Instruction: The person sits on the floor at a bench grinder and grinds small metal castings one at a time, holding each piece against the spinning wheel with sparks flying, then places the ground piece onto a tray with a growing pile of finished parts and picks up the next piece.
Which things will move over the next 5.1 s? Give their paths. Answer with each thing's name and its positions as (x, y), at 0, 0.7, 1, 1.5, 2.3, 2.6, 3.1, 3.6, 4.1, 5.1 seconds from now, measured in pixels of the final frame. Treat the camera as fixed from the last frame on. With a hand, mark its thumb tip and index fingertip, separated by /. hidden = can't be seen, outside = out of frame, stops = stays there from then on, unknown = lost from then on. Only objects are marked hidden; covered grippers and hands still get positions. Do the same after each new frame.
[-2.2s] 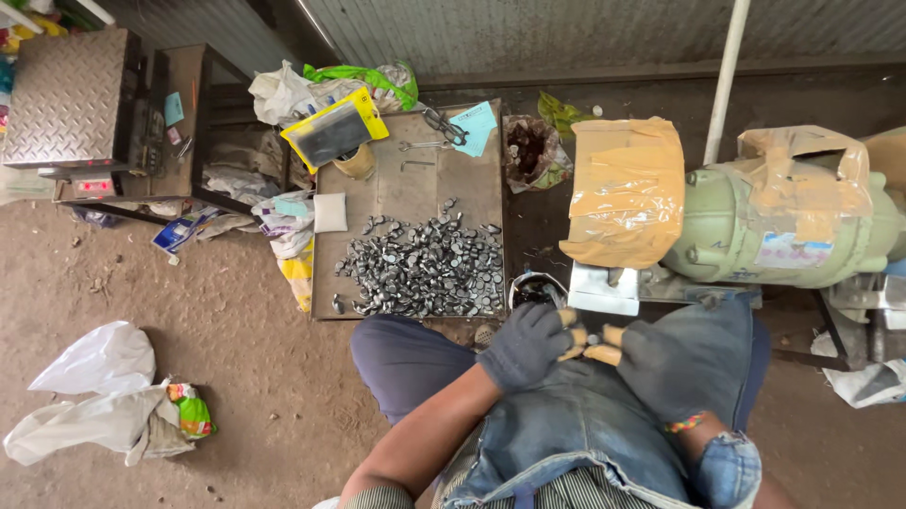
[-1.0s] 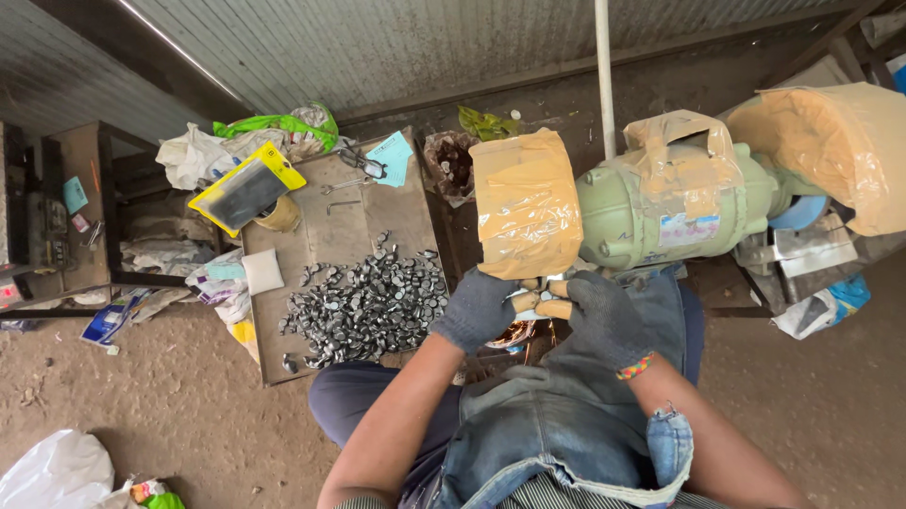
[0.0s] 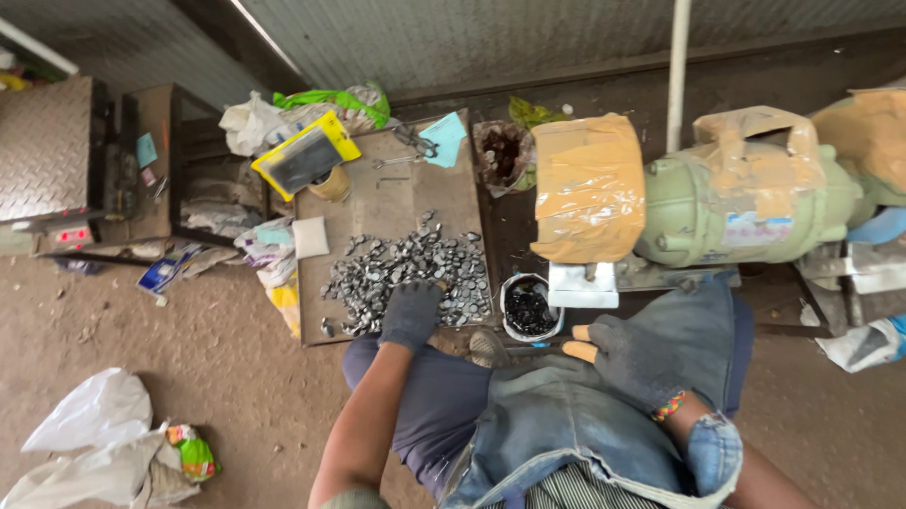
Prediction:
small metal casting: hidden hidden hidden hidden (598, 297) (592, 285) (585, 317) hidden hidden hidden
left hand: (446, 298)/(447, 280) (575, 283)/(575, 265) (559, 286)/(564, 273) (500, 313)/(512, 293) (571, 301)/(569, 282) (575, 285)/(576, 272) (569, 329)/(574, 315) (455, 303)/(456, 285) (458, 317)/(465, 301) (554, 341)/(549, 297)
right hand: (568, 352)/(576, 335) (588, 299)/(601, 279) (588, 289)/(587, 267) (576, 353)/(585, 337) (596, 314)/(604, 295) (591, 298)/(594, 275) (584, 334)/(590, 309) (572, 346)/(579, 331) (559, 361)/(567, 343) (565, 365)/(561, 332)

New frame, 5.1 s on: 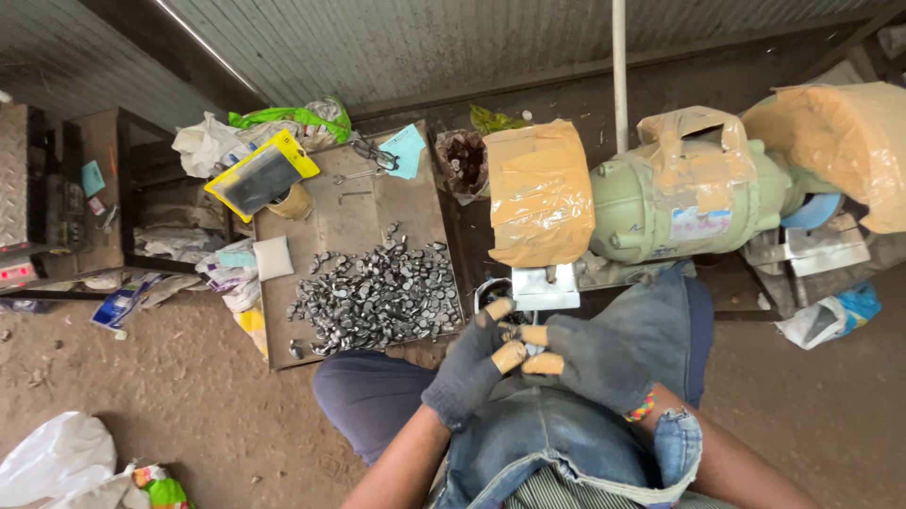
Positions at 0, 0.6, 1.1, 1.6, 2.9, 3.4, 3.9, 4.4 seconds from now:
small metal casting: (534, 348) (553, 287) (546, 282) hidden hidden hidden hidden hidden
small metal casting: hidden hidden hidden hidden (542, 337) (554, 286) (554, 313) hidden
left hand: (518, 346)/(512, 302) (535, 290)/(537, 278) (535, 292)/(531, 276) (413, 314)/(417, 295) (530, 339)/(532, 311) (539, 288)/(535, 276) (535, 328)/(539, 311) (416, 309)/(413, 287)
right hand: (531, 368)/(525, 336) (552, 300)/(555, 276) (548, 295)/(553, 273) (541, 352)/(551, 336) (554, 344)/(543, 335) (551, 301)/(557, 280) (555, 328)/(563, 305) (540, 350)/(548, 333)

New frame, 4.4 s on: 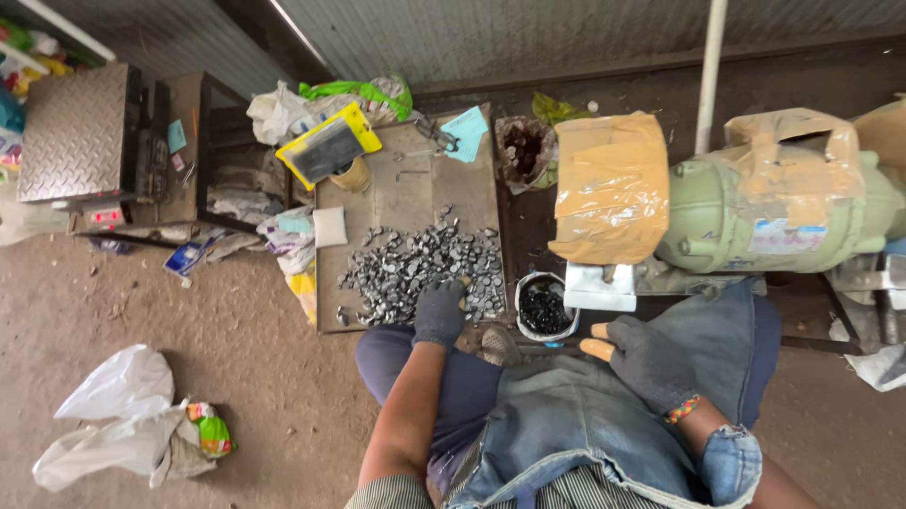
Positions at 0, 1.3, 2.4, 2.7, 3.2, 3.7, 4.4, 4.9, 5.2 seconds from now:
small metal casting: hidden hidden hidden hidden hidden hidden (596, 324) (611, 288) (603, 284)
left hand: (463, 293)/(463, 271) (589, 317)/(590, 301) (578, 314)/(587, 285) (593, 287)/(594, 268) (583, 314)/(585, 298) (479, 284)/(469, 260) (575, 363)/(585, 322) (592, 286)/(592, 270) (586, 288)/(590, 270)
right hand: (587, 349)/(597, 334) (603, 321)/(615, 300) (620, 310)/(620, 292) (605, 301)/(617, 283) (605, 320)/(608, 300) (585, 353)/(595, 338) (593, 338)/(585, 314) (607, 303)/(620, 283) (606, 294)/(612, 275)

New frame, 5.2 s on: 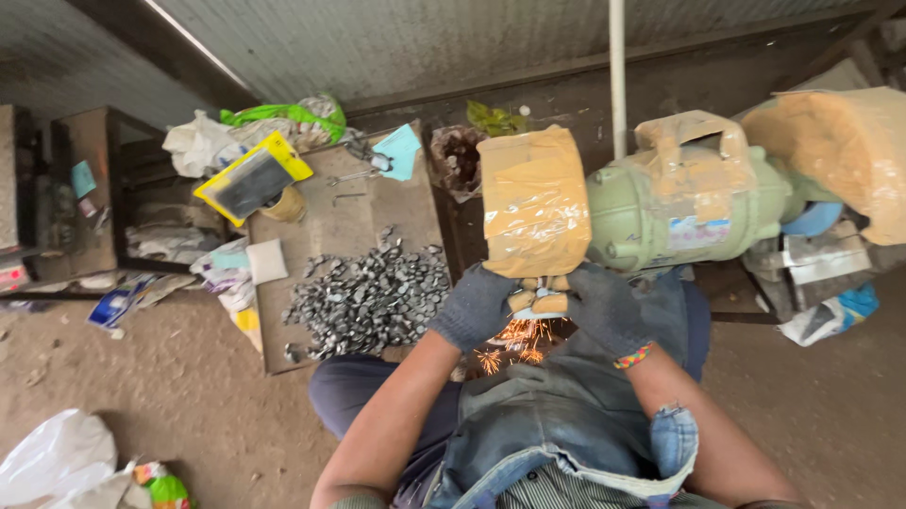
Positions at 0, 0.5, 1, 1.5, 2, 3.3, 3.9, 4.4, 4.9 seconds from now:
small metal casting: hidden hidden hidden hidden hidden (532, 342) (547, 295) (542, 347) hidden
left hand: (527, 297)/(529, 279) (472, 326)/(466, 302) (449, 313)/(450, 297) (539, 296)/(530, 264) (527, 302)/(529, 282) (517, 342)/(529, 333) (530, 299)/(532, 286) (518, 362)/(526, 344) (422, 316)/(428, 290)
right hand: (547, 301)/(550, 281) (541, 361)/(551, 346) (530, 361)/(534, 333) (549, 310)/(559, 290) (549, 304)/(550, 284) (543, 356)/(534, 349) (547, 308)/(547, 285) (553, 356)/(553, 337) (530, 363)/(541, 346)

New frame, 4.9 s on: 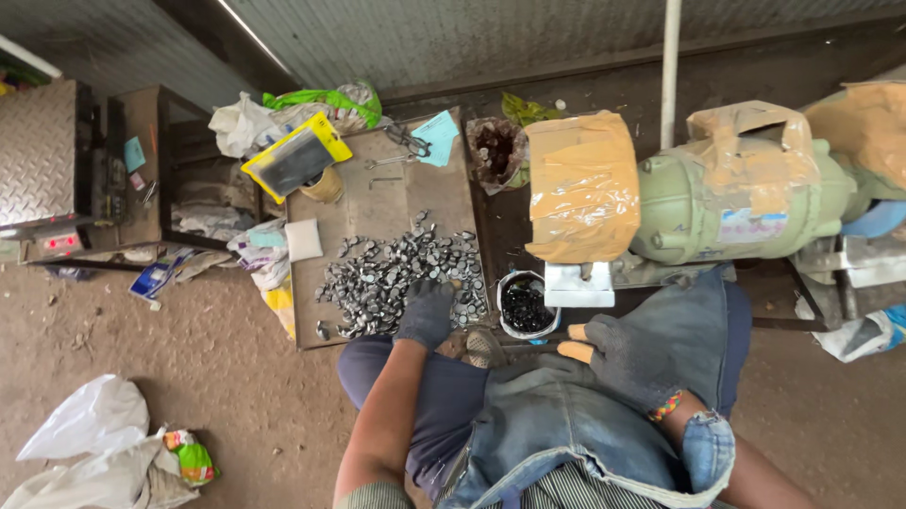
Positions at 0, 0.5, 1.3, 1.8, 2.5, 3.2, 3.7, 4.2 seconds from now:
small metal casting: hidden hidden hidden hidden hidden (601, 294) (588, 285) (580, 282)
left hand: (455, 300)/(462, 275) (461, 308)/(462, 287) (567, 299)/(553, 269) (562, 287)/(566, 274) (469, 332)/(469, 302) (575, 293)/(561, 271) (576, 284)/(574, 270) (566, 288)/(565, 270)
right hand: (564, 352)/(575, 335) (561, 352)/(567, 329) (588, 313)/(596, 294) (595, 291)/(585, 270) (573, 353)/(581, 337) (608, 308)/(608, 286) (585, 299)/(590, 277) (595, 287)/(589, 270)

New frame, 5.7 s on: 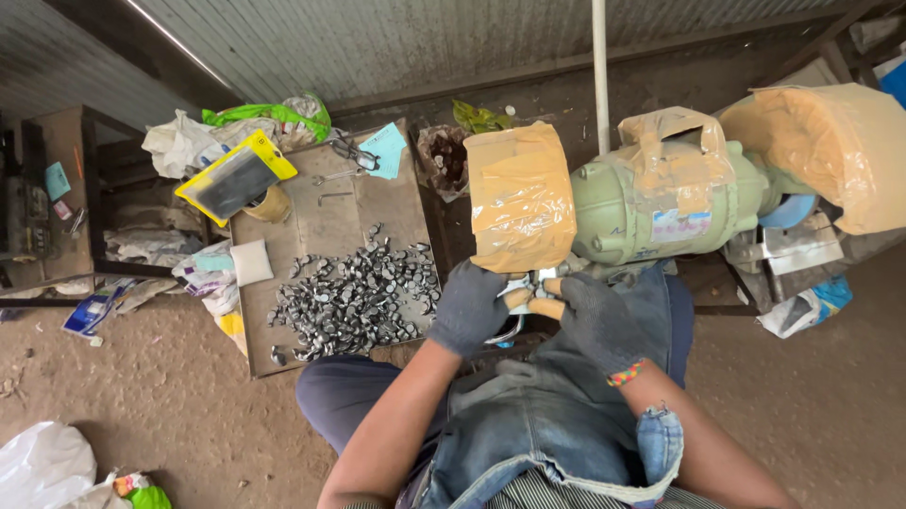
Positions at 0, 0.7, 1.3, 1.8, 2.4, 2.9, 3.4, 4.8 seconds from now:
small metal casting: hidden hidden hidden hidden (537, 307) (531, 288) (523, 342) hidden
left hand: (519, 291)/(514, 273) (516, 295)/(511, 277) (457, 322)/(437, 304) (443, 316)/(415, 292) (517, 315)/(504, 292) (511, 293)/(517, 279) (501, 351)/(503, 333) (517, 304)/(507, 284)
right hand: (535, 309)/(548, 290) (539, 298)/(540, 277) (533, 354)/(543, 340) (518, 360)/(527, 344) (534, 326)/(540, 306) (535, 300)/(537, 280) (532, 355)/(542, 339) (534, 324)/(545, 296)

